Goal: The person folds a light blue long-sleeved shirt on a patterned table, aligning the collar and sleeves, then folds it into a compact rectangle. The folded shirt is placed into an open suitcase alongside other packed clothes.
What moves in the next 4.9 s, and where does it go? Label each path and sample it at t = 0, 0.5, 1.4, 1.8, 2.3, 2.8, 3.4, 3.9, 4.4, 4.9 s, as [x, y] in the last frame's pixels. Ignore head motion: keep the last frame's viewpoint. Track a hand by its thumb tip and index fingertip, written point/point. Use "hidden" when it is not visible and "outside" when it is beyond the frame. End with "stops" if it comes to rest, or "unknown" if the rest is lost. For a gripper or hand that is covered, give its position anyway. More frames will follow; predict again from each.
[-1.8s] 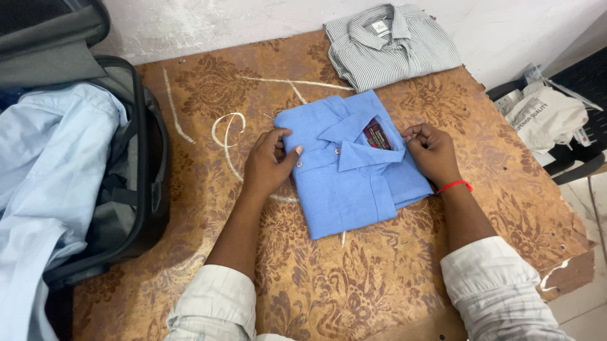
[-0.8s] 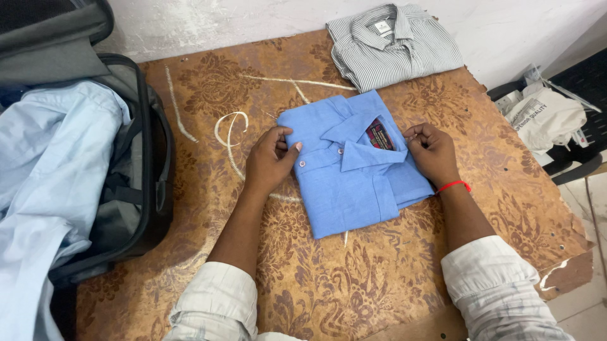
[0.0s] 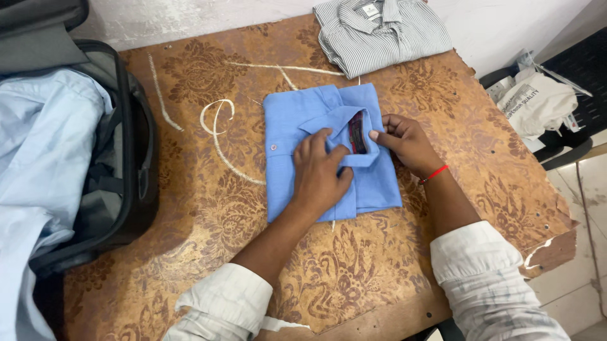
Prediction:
blue long-sleeved shirt: [332, 153] [327, 141] [338, 145] [329, 146] [336, 141] [334, 143] stops
left hand: [350, 170]/[347, 151] [264, 118]/[271, 101] [185, 100]/[221, 104] [229, 117]/[219, 134] [243, 138]/[248, 130] [236, 113]/[216, 110] [235, 122]/[233, 103] [222, 119]/[212, 102] [409, 230]/[412, 221] [436, 288]/[437, 271]
right hand: [373, 135]/[369, 128] [394, 122]/[392, 114] [436, 116]/[441, 98] [429, 114]/[435, 102] [328, 164]/[341, 119] [342, 156]/[347, 118] [341, 156]/[347, 117] [343, 149]/[344, 120] [345, 144]/[341, 121] [343, 137]/[340, 121]

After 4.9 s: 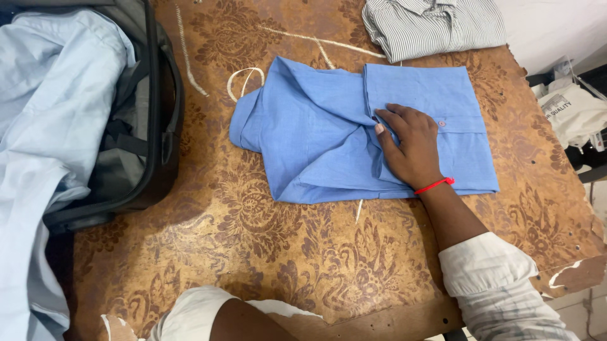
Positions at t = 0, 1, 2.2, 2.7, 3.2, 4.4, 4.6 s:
blue long-sleeved shirt: [364, 133] [366, 139] [356, 147] [357, 148] stops
left hand: [479, 314]/[483, 295] [356, 130]/[346, 94] [341, 145]/[333, 121] stops
right hand: [379, 130]/[378, 112] [376, 141]/[381, 114] [361, 135]/[373, 108] [363, 136]/[384, 115] [384, 126]/[387, 119] [478, 96]/[477, 94] [436, 105]/[436, 99]

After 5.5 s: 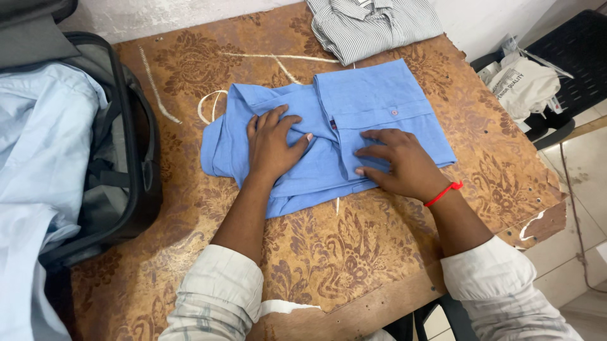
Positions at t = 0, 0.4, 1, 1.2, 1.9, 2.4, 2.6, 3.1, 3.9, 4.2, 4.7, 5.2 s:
blue long-sleeved shirt: [328, 140] [329, 140] [356, 140] [358, 143] [357, 145] [358, 143] [357, 144] [358, 141] [355, 140] [355, 140] [363, 139] [358, 138]
left hand: [310, 140]/[298, 122] [308, 141]/[299, 122] [304, 146]/[293, 128] [304, 147]/[292, 129] [304, 146]/[294, 131] [304, 146]/[294, 131] [303, 146]/[294, 131] [304, 146]/[295, 130] [299, 146]/[292, 128] [299, 145]/[291, 128] [297, 144]/[289, 128] [291, 143]/[282, 129]
right hand: [361, 173]/[359, 158] [360, 181]/[358, 162] [520, 104]/[518, 113] [553, 133]/[553, 138] [469, 119]/[500, 111] [551, 53]/[567, 47] [487, 77]/[506, 80] [471, 75]/[489, 81] [496, 78]/[504, 68] [498, 69]/[501, 67] [475, 101]/[502, 77] [526, 113]/[549, 105]

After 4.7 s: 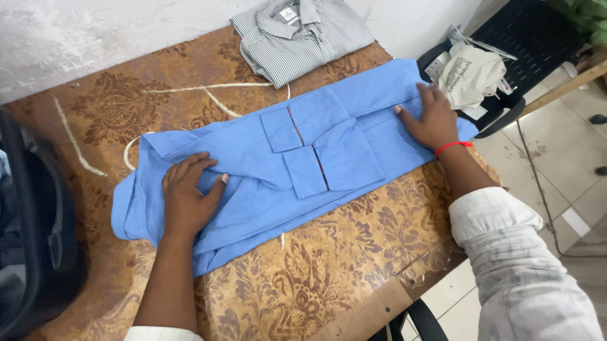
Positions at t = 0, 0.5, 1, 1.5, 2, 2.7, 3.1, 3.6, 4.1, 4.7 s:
blue long-sleeved shirt: [296, 161] [290, 162] [285, 167] stops
left hand: [224, 179]/[213, 164] [218, 180]/[206, 167] [211, 182]/[200, 172] [219, 191]/[211, 180] [225, 192]/[216, 181] [226, 189]/[217, 178] [224, 188]/[215, 176] [217, 188]/[208, 175] [218, 187]/[209, 174] [222, 192]/[214, 176]
right hand: [400, 106]/[421, 80] [447, 112]/[466, 103] [281, 207]/[285, 163] [307, 181]/[309, 173] [510, 119]/[511, 118] [364, 132]/[374, 118] [403, 117]/[416, 107] [355, 137]/[356, 127] [442, 99]/[435, 91] [387, 117]/[390, 110]

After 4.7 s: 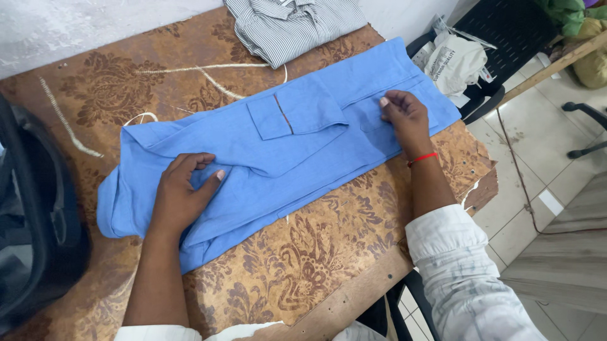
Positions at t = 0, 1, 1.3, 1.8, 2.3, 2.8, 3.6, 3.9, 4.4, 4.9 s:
left hand: [222, 175]/[212, 159] [252, 176]/[234, 146] [260, 190]/[228, 154] [245, 167]/[230, 154] [243, 162]/[234, 156] [235, 157]/[233, 157] [153, 147]/[154, 137] [107, 162]/[149, 142] [220, 155]/[200, 138] [231, 158]/[218, 144]
right hand: [384, 101]/[386, 94] [385, 100]/[379, 99] [397, 98]/[394, 99] [387, 99]/[389, 102] [383, 101]/[385, 102] [382, 102]/[384, 103] [378, 101]/[379, 102] [378, 101]/[379, 101] [361, 105]/[365, 103] [258, 140]/[262, 105]

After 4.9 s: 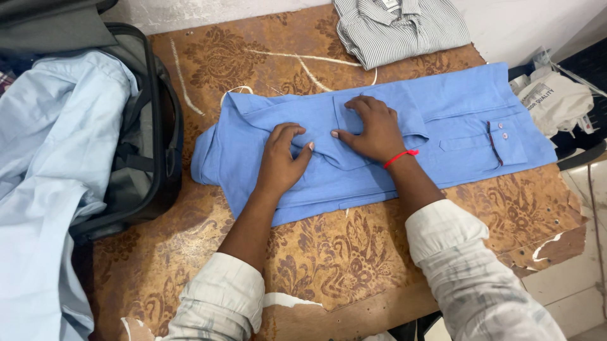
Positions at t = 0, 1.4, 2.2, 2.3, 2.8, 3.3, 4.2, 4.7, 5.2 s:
right hand: [337, 136]/[350, 105] [455, 92]/[487, 79] [464, 106]/[489, 105] [464, 104]/[490, 103] [493, 96]/[510, 93] [431, 103]/[443, 84] [476, 82]/[461, 81] [504, 74]/[476, 73] [458, 85]/[450, 86]

